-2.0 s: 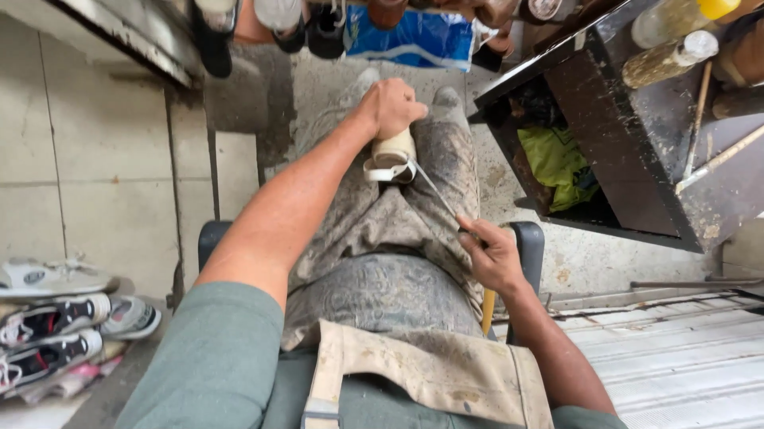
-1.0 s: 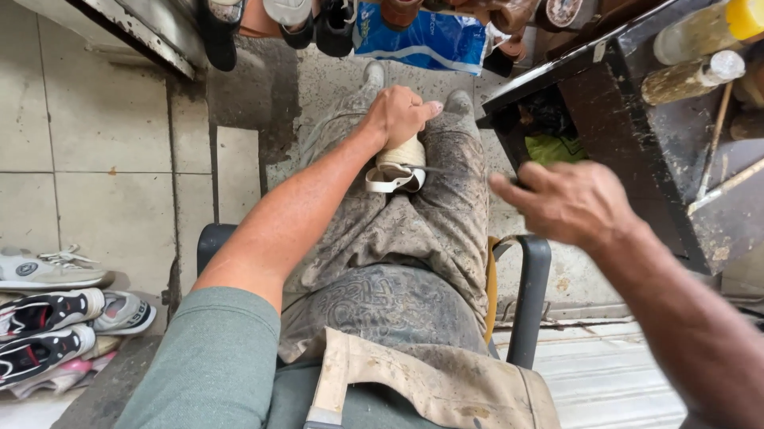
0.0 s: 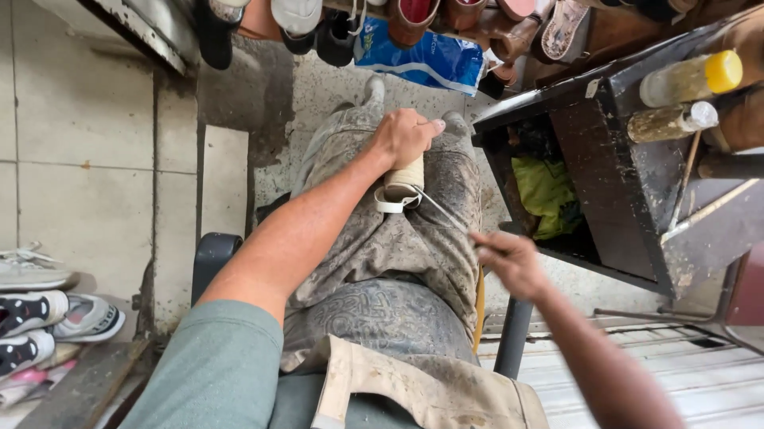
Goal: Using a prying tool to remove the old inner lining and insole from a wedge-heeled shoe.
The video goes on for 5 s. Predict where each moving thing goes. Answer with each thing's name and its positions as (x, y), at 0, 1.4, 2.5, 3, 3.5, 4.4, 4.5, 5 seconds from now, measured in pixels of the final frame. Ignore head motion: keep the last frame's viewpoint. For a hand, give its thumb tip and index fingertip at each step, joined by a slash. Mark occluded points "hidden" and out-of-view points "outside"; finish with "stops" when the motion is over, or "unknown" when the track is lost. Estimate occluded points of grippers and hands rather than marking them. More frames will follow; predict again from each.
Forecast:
white wedge sandal: (403, 180) (409, 185) (409, 188) (415, 186) (410, 189) (426, 172) (429, 172) (431, 177)
screwdriver with black and yellow handle: (461, 228) (481, 218) (483, 199) (474, 234) (487, 250) (507, 275) (512, 273) (501, 270)
left hand: (441, 125)/(424, 153) (439, 126)/(420, 156) (447, 124)/(424, 153) (449, 117)/(430, 149) (444, 122)/(425, 152) (500, 161)/(477, 165) (504, 161)/(481, 164) (495, 154)/(478, 163)
right hand: (472, 253)/(468, 250) (507, 245)/(494, 229) (511, 204)/(494, 200) (495, 257)/(485, 240) (469, 205)/(506, 229) (521, 301)/(515, 283) (526, 299)/(518, 283) (512, 300)/(505, 279)

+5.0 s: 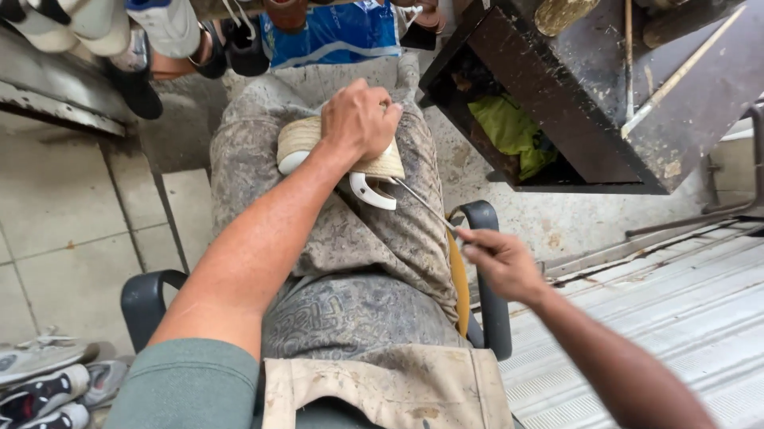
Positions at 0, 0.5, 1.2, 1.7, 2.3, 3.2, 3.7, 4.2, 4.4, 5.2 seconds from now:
screwdriver with black and yellow handle: (444, 222) (467, 184) (453, 221) (455, 219) (463, 207) (466, 188) (453, 216) (446, 179) (460, 202) (455, 206)
right hand: (464, 249)/(453, 229) (507, 188)/(477, 174) (472, 247)/(463, 231) (472, 244)/(463, 223) (493, 226)/(476, 213) (510, 199)/(473, 178) (470, 239)/(460, 220) (462, 187)/(495, 194) (491, 212)/(472, 210) (484, 221)/(479, 231)

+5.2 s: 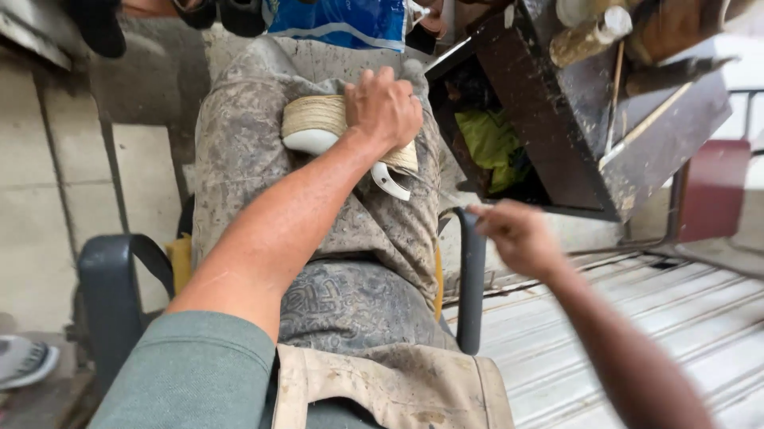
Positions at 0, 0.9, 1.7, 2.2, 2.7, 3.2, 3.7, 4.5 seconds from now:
screwdriver with black and yellow handle: (461, 209) (443, 216) (450, 210) (444, 194) (441, 210) (441, 180) (453, 206) (422, 218)
left hand: (410, 96)/(399, 109) (411, 101)/(400, 116) (409, 98)/(400, 111) (410, 95)/(398, 105) (406, 96)/(397, 109) (402, 95)/(392, 107) (406, 96)/(396, 113) (418, 111)/(402, 111)
right hand: (486, 227)/(481, 236) (458, 242)/(455, 226) (471, 232)/(460, 214) (479, 213)/(456, 206) (463, 236)/(447, 215) (470, 197)/(452, 166) (472, 230)/(461, 208) (434, 245)/(428, 226)

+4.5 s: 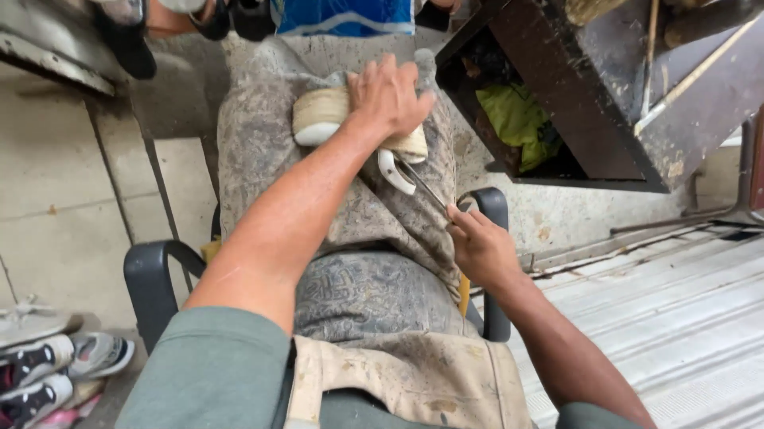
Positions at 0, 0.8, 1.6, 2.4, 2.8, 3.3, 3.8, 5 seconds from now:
white wedge sandal: (353, 122) (343, 135) (343, 138) (341, 139) (343, 136) (339, 135) (331, 156) (343, 189)
screwdriver with black and yellow handle: (439, 204) (394, 172) (382, 157) (390, 147) (380, 159) (372, 156) (384, 242) (415, 243)
left hand: (425, 94)/(409, 96) (323, 154)/(296, 99) (332, 157)/(294, 106) (332, 161)/(298, 108) (333, 155)/(295, 106) (333, 158)/(294, 105) (318, 181)/(350, 117) (372, 120)/(364, 152)
right hand: (453, 230)/(446, 211) (431, 199)/(409, 178) (413, 179)/(412, 164) (437, 162)/(405, 148) (419, 185)/(389, 165) (399, 176)/(382, 156) (401, 241)/(412, 216) (378, 168)/(370, 185)

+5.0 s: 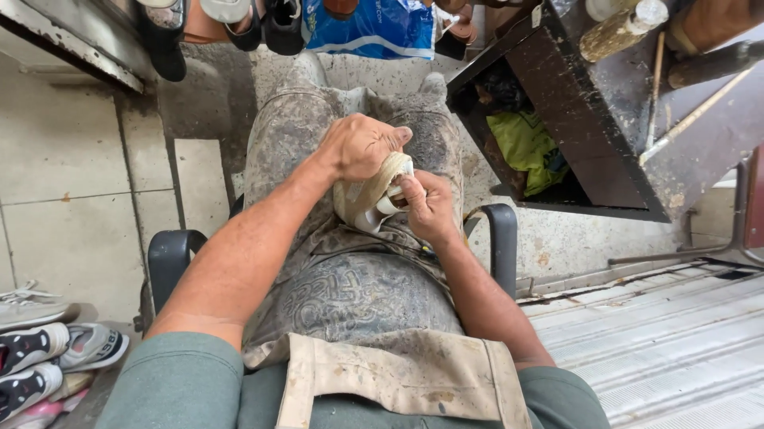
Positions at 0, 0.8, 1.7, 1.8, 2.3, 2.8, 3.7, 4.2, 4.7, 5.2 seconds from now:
white wedge sandal: (371, 193) (373, 189) (361, 201) (356, 197) (401, 144) (391, 132) (386, 133) (377, 130) (374, 135) (380, 138)
left hand: (406, 129)/(393, 159) (402, 129)/(394, 151) (366, 196)/(358, 183) (361, 191)/(350, 184) (392, 148)/(390, 135) (363, 139)/(368, 130) (364, 145)/(369, 137) (346, 148)/(354, 137) (350, 165)/(359, 142) (352, 149)/(355, 138)
right hand: (407, 176)/(396, 191) (407, 166)/(393, 189) (390, 230)/(385, 230) (383, 230)/(378, 227) (398, 155)/(392, 203) (388, 174)/(377, 196) (369, 168)/(367, 196) (342, 177)/(340, 189) (322, 185)/(330, 201) (336, 193)/(355, 205)

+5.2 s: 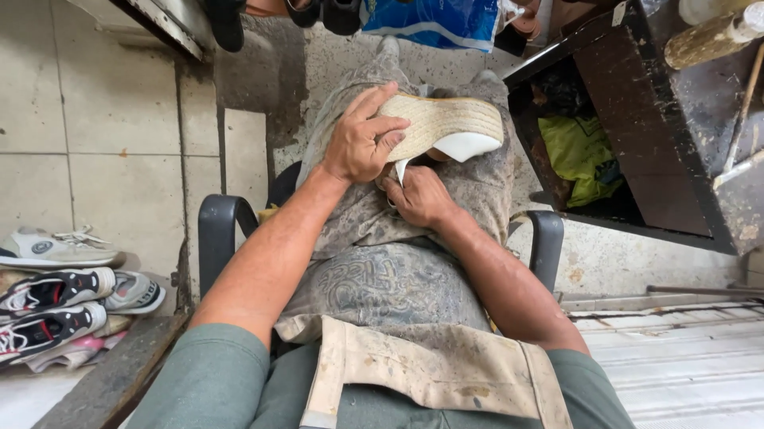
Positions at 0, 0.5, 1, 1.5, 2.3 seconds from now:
white wedge sandal: (434, 126) (433, 124) (431, 121) (430, 111) (433, 104)
left hand: (406, 134)/(409, 124) (399, 178)/(407, 125) (375, 186)/(405, 129) (374, 150)/(404, 113) (381, 119)/(410, 91)
right hand: (382, 178)/(398, 192) (383, 186)/(394, 192) (372, 155)/(382, 181) (368, 128)/(376, 142) (398, 129)/(418, 150)

